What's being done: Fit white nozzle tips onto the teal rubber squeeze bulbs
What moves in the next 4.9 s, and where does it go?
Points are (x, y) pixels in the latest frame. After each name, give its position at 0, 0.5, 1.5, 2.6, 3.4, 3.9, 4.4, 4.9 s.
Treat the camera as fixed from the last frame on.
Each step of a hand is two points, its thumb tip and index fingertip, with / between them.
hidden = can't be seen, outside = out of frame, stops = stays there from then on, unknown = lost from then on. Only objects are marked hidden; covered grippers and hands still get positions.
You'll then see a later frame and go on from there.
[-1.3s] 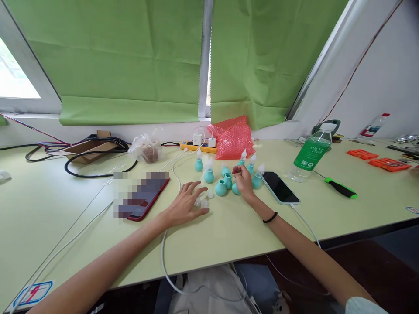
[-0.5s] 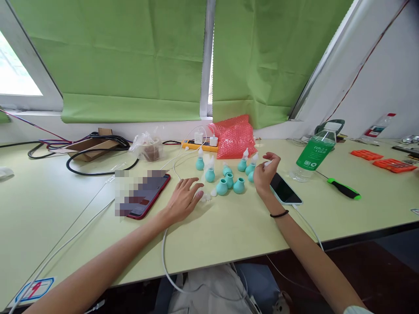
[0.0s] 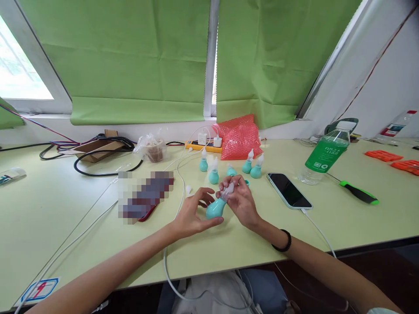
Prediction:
teal rubber squeeze bulb: (215, 209) (203, 206) (200, 215) (201, 215) (195, 206) (198, 208) (201, 209) (208, 215)
white nozzle tip: (228, 190) (218, 197) (209, 198) (209, 196) (202, 187) (204, 189) (208, 192) (218, 204)
left hand: (221, 220)/(216, 195) (215, 210)/(213, 204) (208, 195)/(212, 206) (208, 194)/(207, 206) (203, 187)/(205, 199) (206, 194)/(207, 201) (212, 198)/(206, 209) (218, 219)/(214, 224)
right hand: (230, 196)/(236, 186) (222, 188)/(221, 195) (214, 204)/(211, 200) (215, 204)/(211, 203) (222, 190)/(222, 189) (219, 195)/(218, 197) (217, 196)/(218, 197) (211, 209)/(222, 206)

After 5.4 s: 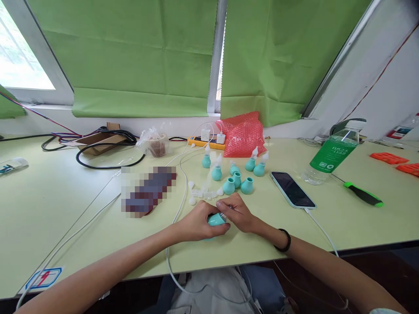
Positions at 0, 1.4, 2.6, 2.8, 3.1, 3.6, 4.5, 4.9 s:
teal rubber squeeze bulb: (216, 220) (202, 177) (260, 164) (258, 170) (257, 177) stops
teal rubber squeeze bulb: (259, 170) (259, 170) hidden hidden (263, 164) (274, 155) (228, 208) (228, 207)
white nozzle tip: (264, 158) (264, 158) (264, 158) (264, 158) (274, 153) (292, 143) (218, 191) (218, 190)
left hand: (228, 225)/(222, 230) (203, 182)/(203, 172) (212, 198)/(217, 191) (212, 199)/(217, 192) (211, 199)/(218, 192) (212, 198)/(218, 192) (216, 198)/(215, 201) (214, 197)/(216, 199)
right hand: (218, 204)/(232, 216) (215, 197)/(219, 188) (255, 166)/(259, 156) (252, 172)/(256, 165) (256, 163)/(261, 156) (264, 156)/(280, 143) (222, 200)/(222, 191) (222, 199)/(225, 195)

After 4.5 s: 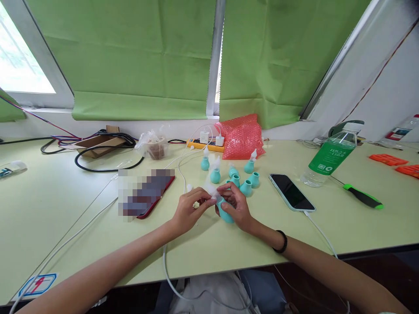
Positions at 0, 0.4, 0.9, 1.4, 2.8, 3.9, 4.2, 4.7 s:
teal rubber squeeze bulb: (226, 212) (226, 211) (224, 203) (223, 209) (222, 208) (232, 196) (227, 202) (227, 209)
white nozzle tip: (215, 194) (215, 193) (212, 190) (213, 189) (211, 192) (222, 177) (211, 191) (209, 201)
left hand: (214, 202)/(213, 204) (212, 200)/(213, 202) (209, 198)/(209, 202) (211, 197)/(214, 197) (207, 197)/(208, 203) (206, 201)/(206, 205) (201, 200)/(203, 204) (208, 189)/(199, 209)
right hand: (220, 203)/(220, 194) (220, 203)/(223, 198) (217, 203)/(216, 194) (220, 199)/(219, 193) (217, 202)/(216, 192) (224, 194)/(227, 182) (216, 203)/(217, 190) (214, 211)/(213, 201)

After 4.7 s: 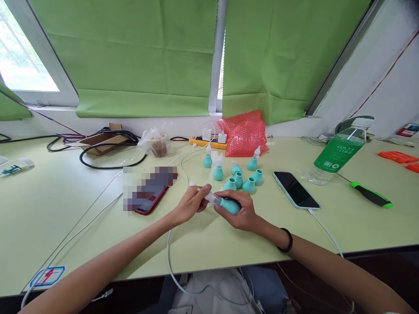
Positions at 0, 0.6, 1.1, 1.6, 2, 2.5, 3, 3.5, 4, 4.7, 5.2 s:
teal rubber squeeze bulb: (230, 206) (231, 197) (223, 205) (221, 208) (245, 184) (230, 161) (229, 170) stops
teal rubber squeeze bulb: (218, 174) (218, 174) (218, 174) (218, 174) (218, 174) (218, 174) (218, 174) (218, 170) (265, 262) (244, 210) (228, 207)
white nozzle tip: (211, 198) (222, 183) (211, 199) (208, 204) hidden hidden hidden hidden hidden hidden hidden
white nozzle tip: (219, 160) (219, 160) (219, 160) (219, 160) (219, 160) (219, 160) (219, 160) (221, 154) (233, 259) (223, 196) (215, 189)
left hand: (210, 186)/(202, 206) (203, 187)/(205, 182) (217, 195)/(207, 209) (212, 190)/(201, 205) (213, 194)/(207, 191) (216, 203)/(220, 189) (221, 215)/(226, 192) (222, 212)/(229, 195) (197, 178)/(205, 176) (209, 227)/(215, 181) (204, 185)/(208, 175)
right hand: (216, 208)/(215, 198) (223, 193)/(221, 183) (211, 208)/(215, 207) (211, 214)/(211, 211) (244, 176)/(242, 176) (227, 160)/(228, 156) (227, 173)/(224, 165) (221, 157)/(222, 160) (252, 270)/(246, 261) (231, 202)/(231, 203) (220, 195)/(214, 198)

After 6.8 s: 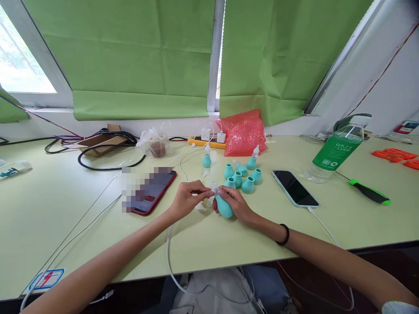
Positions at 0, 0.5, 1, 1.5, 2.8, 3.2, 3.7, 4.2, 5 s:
teal rubber squeeze bulb: (224, 207) (222, 205) (220, 208) (224, 210) (226, 208) (224, 210) (226, 205) (223, 206) (236, 194)
white nozzle tip: (215, 189) (215, 188) (216, 189) (217, 190) (215, 190) (214, 191) (220, 189) (207, 200) hidden
left hand: (214, 192)/(215, 194) (212, 192)/(215, 190) (212, 195)/(216, 193) (212, 194)/(215, 196) (214, 192)/(214, 193) (211, 196)/(212, 202) (201, 187)/(202, 191) (215, 195)/(205, 208) (222, 209)/(217, 202)
right hand: (220, 190)/(215, 198) (220, 190)/(215, 195) (218, 192)/(216, 197) (220, 191)/(218, 198) (220, 189)/(217, 197) (216, 195)/(215, 200) (219, 195)/(220, 195) (209, 211)/(212, 205) (239, 186)/(233, 188)

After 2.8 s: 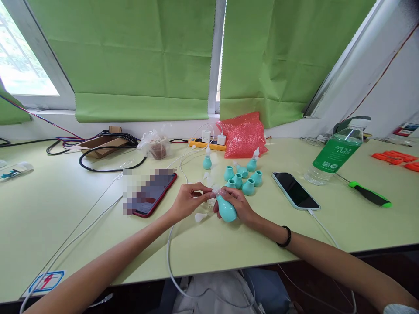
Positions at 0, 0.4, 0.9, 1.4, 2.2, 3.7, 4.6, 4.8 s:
teal rubber squeeze bulb: (227, 210) (225, 212) (226, 207) (224, 208) (237, 196) (218, 171) stops
teal rubber squeeze bulb: (207, 163) (207, 163) (207, 163) (207, 163) (207, 163) (206, 164) (226, 216) (224, 218)
white nozzle tip: (216, 192) (215, 192) (220, 191) (207, 202) hidden hidden hidden hidden
white nozzle tip: (208, 151) (208, 151) (208, 151) (208, 151) (208, 151) (207, 152) (216, 208) (214, 208)
left hand: (215, 194)/(215, 195) (212, 198)/(213, 204) (201, 189)/(202, 193) (216, 197)/(206, 210) (222, 211)/(218, 204) (215, 204)/(218, 188) (215, 197)/(204, 210) (213, 197)/(199, 209)
right hand: (221, 191)/(218, 199) (217, 197)/(216, 202) (220, 197)/(220, 197) (210, 213)/(213, 207) (239, 188)/(233, 190) (205, 160)/(210, 159) (221, 217)/(230, 211) (218, 217)/(226, 213)

